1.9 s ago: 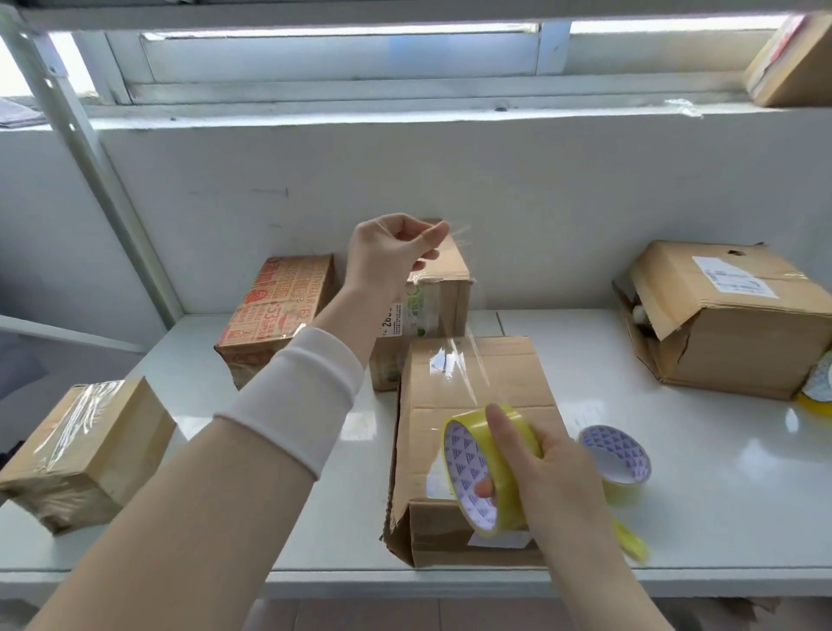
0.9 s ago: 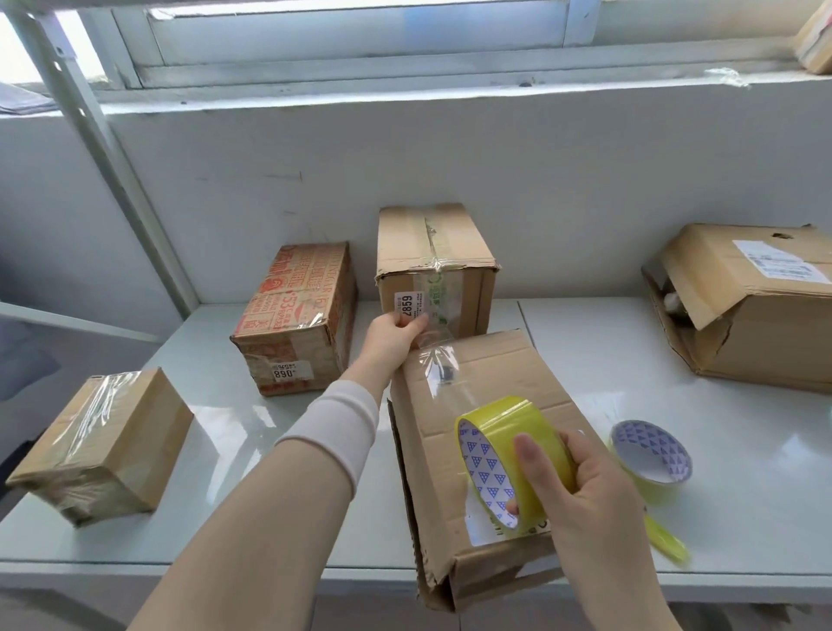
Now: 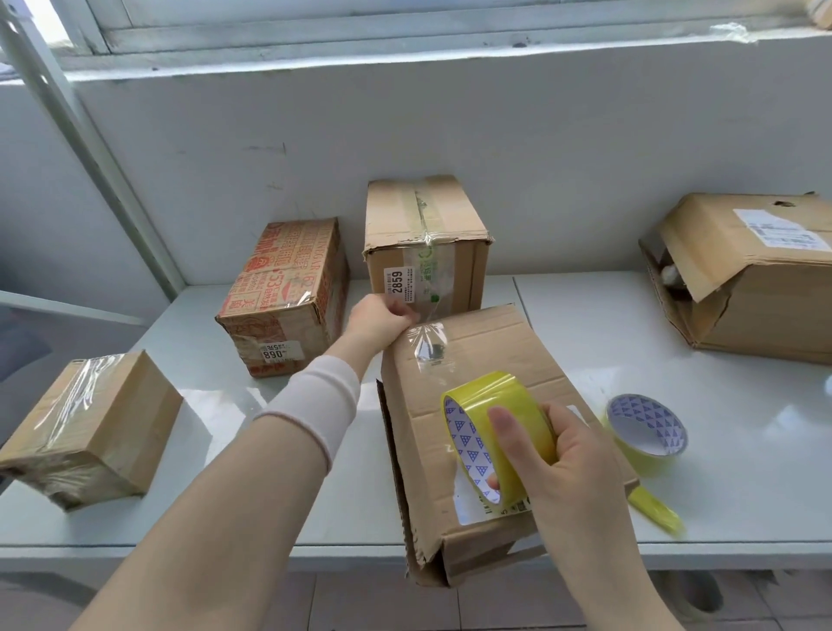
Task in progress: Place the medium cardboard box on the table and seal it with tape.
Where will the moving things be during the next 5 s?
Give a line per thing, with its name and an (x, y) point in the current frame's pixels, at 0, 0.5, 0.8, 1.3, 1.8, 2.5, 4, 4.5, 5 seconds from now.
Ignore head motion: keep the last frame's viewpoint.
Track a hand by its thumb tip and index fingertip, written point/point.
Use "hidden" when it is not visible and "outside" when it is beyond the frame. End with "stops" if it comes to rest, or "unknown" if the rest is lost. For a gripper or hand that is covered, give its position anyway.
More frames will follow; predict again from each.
medium brown cardboard box with shipping label: (487, 440) (489, 440) (494, 438) (503, 445) (504, 439) (522, 430) (520, 368) (530, 384) (507, 439)
yellow packing tape roll: (498, 440) (497, 434) (551, 551) (542, 626) (550, 618) (580, 444) (551, 489) (555, 487) (505, 359)
left hand: (411, 312)/(410, 316) (427, 314)/(422, 331) (427, 311)/(417, 323) (432, 323)/(419, 304) (475, 519)/(465, 444) (416, 335)/(437, 340) (415, 284)/(430, 283) (494, 411)/(446, 303) (426, 316)/(404, 308)
right hand: (501, 418)/(489, 427) (475, 475)/(478, 446) (558, 552)/(530, 524) (519, 595)/(530, 616) (540, 584)/(524, 575) (576, 360)/(538, 385) (573, 431)/(529, 445) (552, 449)/(525, 454) (544, 329)/(497, 331)

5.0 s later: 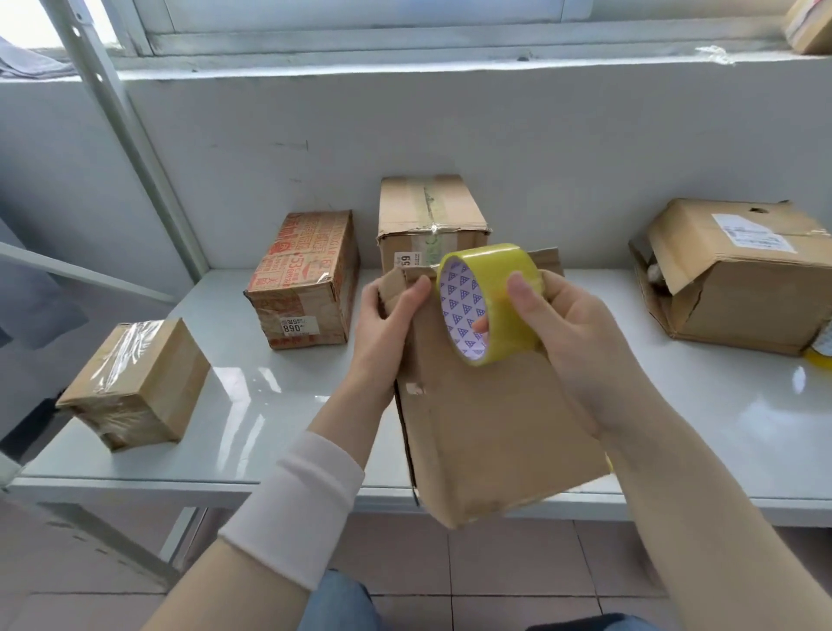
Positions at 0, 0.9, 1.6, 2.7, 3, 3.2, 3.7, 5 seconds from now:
medium brown cardboard box with shipping label: (494, 390) (472, 406) (470, 390) (464, 390) (464, 388) (467, 389) (451, 354) (451, 345)
yellow packing tape roll: (489, 303) (424, 327) (498, 437) (506, 513) (512, 509) (520, 498) (436, 228) (460, 380)
left hand: (431, 283)/(413, 280) (376, 321)/(376, 330) (374, 318)/(373, 329) (462, 506)/(439, 415) (465, 496)/(448, 420) (468, 493)/(452, 414) (433, 333)/(361, 264) (416, 336)/(379, 263)
right hand: (516, 278)/(484, 285) (424, 327)/(415, 335) (506, 380)/(489, 411) (502, 467)/(496, 492) (509, 458)/(502, 488) (520, 442)/(509, 472) (446, 217)/(432, 220) (469, 328)/(452, 356)

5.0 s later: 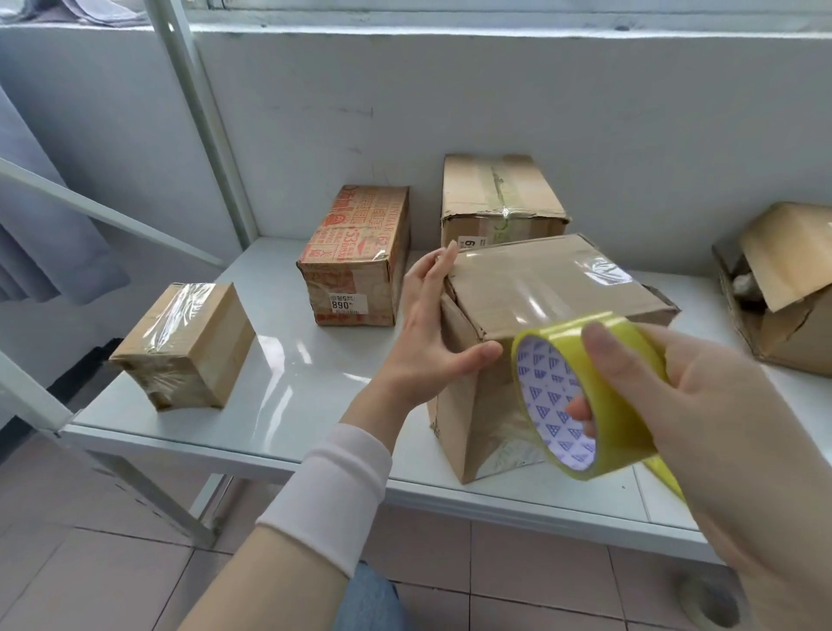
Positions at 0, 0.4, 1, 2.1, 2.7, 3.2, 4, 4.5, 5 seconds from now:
medium brown cardboard box with shipping label: (533, 345) (550, 344) (498, 420) (508, 405) (491, 407) (489, 404) (483, 395) (495, 397) (495, 394)
yellow packing tape roll: (585, 396) (565, 417) (441, 301) (449, 277) (428, 271) (424, 268) (429, 266) (431, 264) (413, 260)
left hand: (506, 331)/(457, 244) (511, 328)/(468, 248) (408, 296)/(420, 311) (405, 314)/(418, 313) (406, 310)/(421, 314) (415, 305)/(415, 305) (437, 307)/(434, 299) (430, 304)/(432, 302) (420, 289)/(417, 293)
right hand: (622, 335)/(564, 363) (565, 384)/(546, 391) (450, 273)/(441, 284) (436, 217)/(437, 243) (429, 243)/(418, 252) (437, 249)/(419, 251) (442, 240)/(432, 256) (454, 291)/(457, 289) (479, 273)/(476, 261)

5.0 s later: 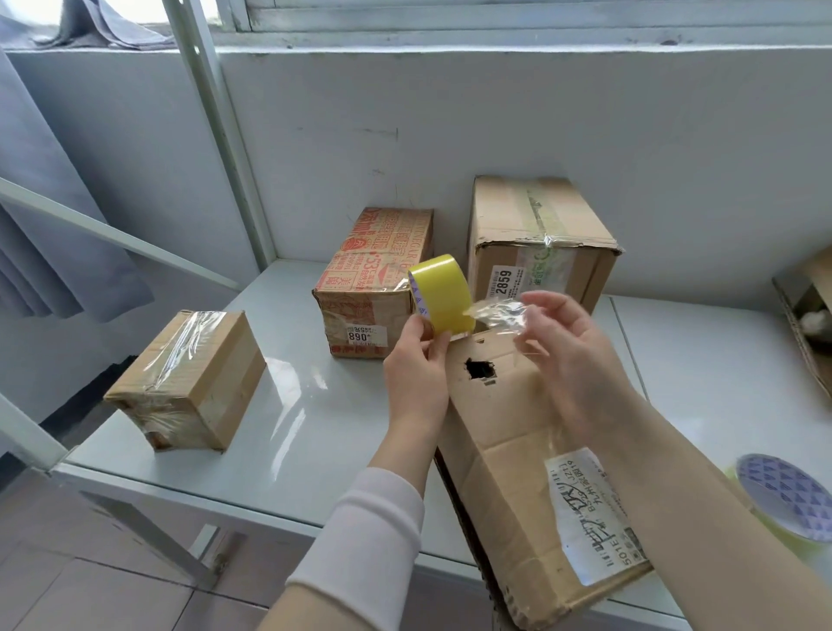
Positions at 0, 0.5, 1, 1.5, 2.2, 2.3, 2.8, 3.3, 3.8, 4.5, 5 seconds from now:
medium brown cardboard box with shipping label: (546, 475) (551, 472) (551, 472) (551, 472) (561, 478) (561, 474) (561, 472) (557, 465) (562, 480) stops
yellow packing tape roll: (441, 295) (421, 294) (431, 289) (455, 293) (523, 338) (558, 400) (559, 436) (659, 568) outside outside outside
left hand: (447, 328)/(444, 332) (417, 291)/(422, 290) (429, 291)/(435, 286) (471, 330)/(467, 326) (482, 364)/(466, 364) (485, 360)/(464, 350) (425, 349)/(428, 332) (423, 345)/(424, 331) (445, 336)/(409, 316) (540, 418)/(511, 374) (554, 599)/(546, 575)
right hand: (520, 315)/(518, 302) (464, 349)/(455, 338) (452, 360)/(450, 328) (472, 296)/(473, 298) (503, 261)/(507, 298) (545, 318)/(541, 363) (570, 443)/(536, 420) (659, 556)/(635, 537) outside (576, 628)/outside outside

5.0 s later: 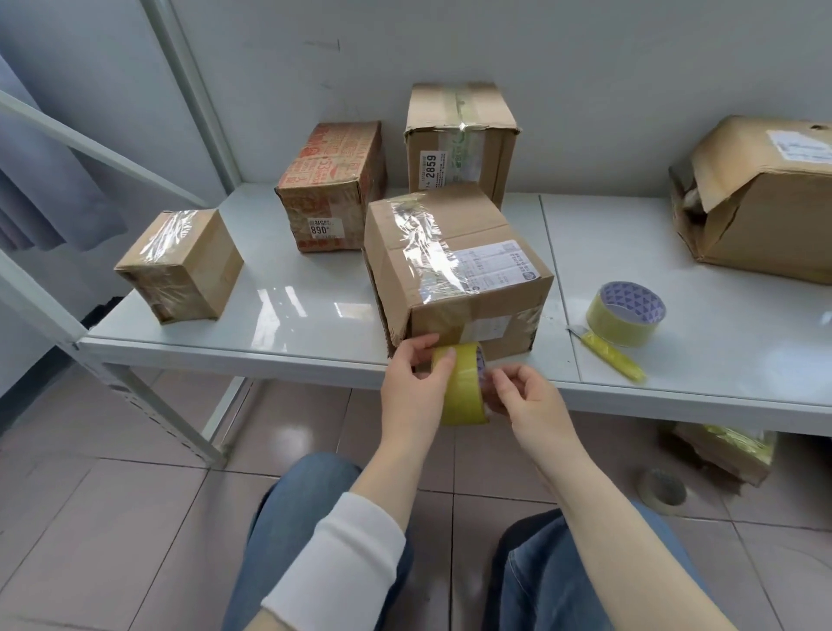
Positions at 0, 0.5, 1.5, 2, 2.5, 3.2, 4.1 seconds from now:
medium brown cardboard box with shipping label: (452, 273) (452, 273) (452, 273) (452, 273) (452, 273) (445, 277) (491, 265)
yellow packing tape roll: (460, 384) (465, 383) (462, 386) (472, 382) (443, 395) (337, 379) (388, 288)
yellow utility knife: (608, 354) (588, 344) (464, 328) (451, 328) (580, 361) (587, 343) (587, 343)
left hand: (449, 346)/(445, 334) (450, 343)/(455, 340) (440, 339)/(446, 349) (441, 339)/(448, 352) (432, 355)/(436, 361) (335, 328)/(331, 339) (430, 230)/(421, 241)
right hand: (491, 369)/(481, 374) (592, 347)/(605, 339) (473, 327)/(468, 322) (458, 320)/(451, 322) (569, 359)/(570, 349) (502, 261)/(526, 238) (560, 275)/(548, 268)

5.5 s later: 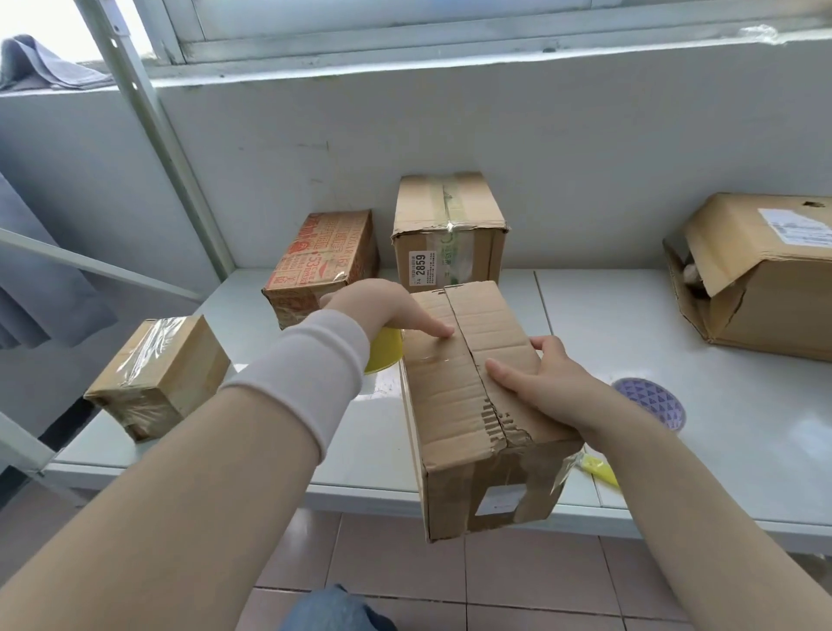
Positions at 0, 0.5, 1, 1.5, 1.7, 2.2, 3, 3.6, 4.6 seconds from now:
medium brown cardboard box with shipping label: (484, 406) (484, 405) (466, 415) (464, 421) (464, 421) (464, 421) (464, 421) (464, 421) (475, 417)
yellow packing tape roll: (382, 349) (379, 353) (353, 376) (379, 337) (427, 334) (461, 345) (467, 349) (504, 361) (480, 352)
left hand: (462, 333)/(391, 311) (451, 335)/(390, 315) (381, 315)/(364, 336) (369, 256)/(371, 273) (405, 253)/(402, 264) (437, 256)/(434, 264) (420, 132)/(406, 138) (414, 190)/(405, 195) (418, 304)/(417, 305)
right hand: (482, 356)/(519, 339) (486, 362)/(517, 342) (466, 339)/(501, 300) (444, 339)/(462, 309) (417, 356)/(426, 343) (466, 375)/(469, 381) (455, 372)/(458, 368) (512, 322)/(487, 329) (460, 282)/(461, 326)

